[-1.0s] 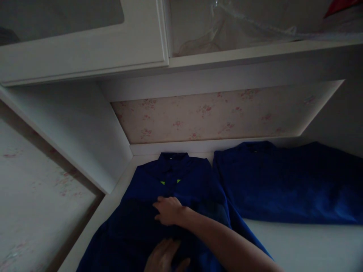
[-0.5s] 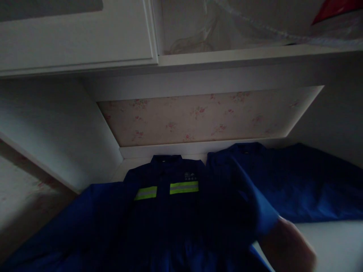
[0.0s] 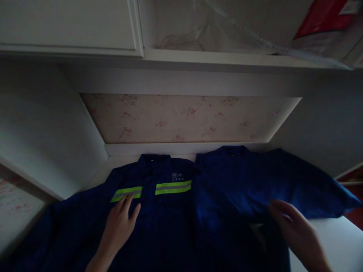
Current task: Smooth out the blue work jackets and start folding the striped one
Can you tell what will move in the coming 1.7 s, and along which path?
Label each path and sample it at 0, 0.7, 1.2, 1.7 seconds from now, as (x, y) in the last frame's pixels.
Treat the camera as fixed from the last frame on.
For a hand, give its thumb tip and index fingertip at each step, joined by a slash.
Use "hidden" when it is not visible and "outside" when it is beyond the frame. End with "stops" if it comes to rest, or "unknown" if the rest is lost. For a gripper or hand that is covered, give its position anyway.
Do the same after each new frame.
blue work jacket with wide reflective stripes: (264, 185) (255, 190) (288, 213) (231, 218)
left hand: (137, 208)/(133, 198) (153, 210)/(153, 199) (168, 204)/(179, 200) (173, 216)/(166, 198)
right hand: (261, 203)/(259, 197) (242, 184)/(235, 182) (258, 163)/(248, 157) (245, 181)/(250, 175)

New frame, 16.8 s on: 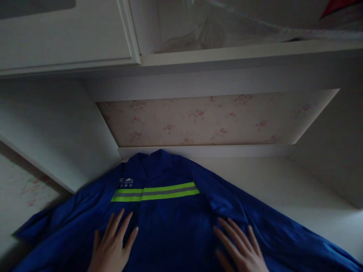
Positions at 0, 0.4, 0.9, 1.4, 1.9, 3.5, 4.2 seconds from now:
blue work jacket with continuous reflective stripe: (162, 230) (162, 230) (162, 230) (162, 230) (153, 229) (225, 251) (219, 234)
left hand: (129, 231)/(129, 214) (122, 215)/(134, 203) (127, 205)/(130, 197) (126, 204)/(127, 200) (226, 263)/(215, 260) (182, 210)/(183, 203) (162, 192)/(159, 186)

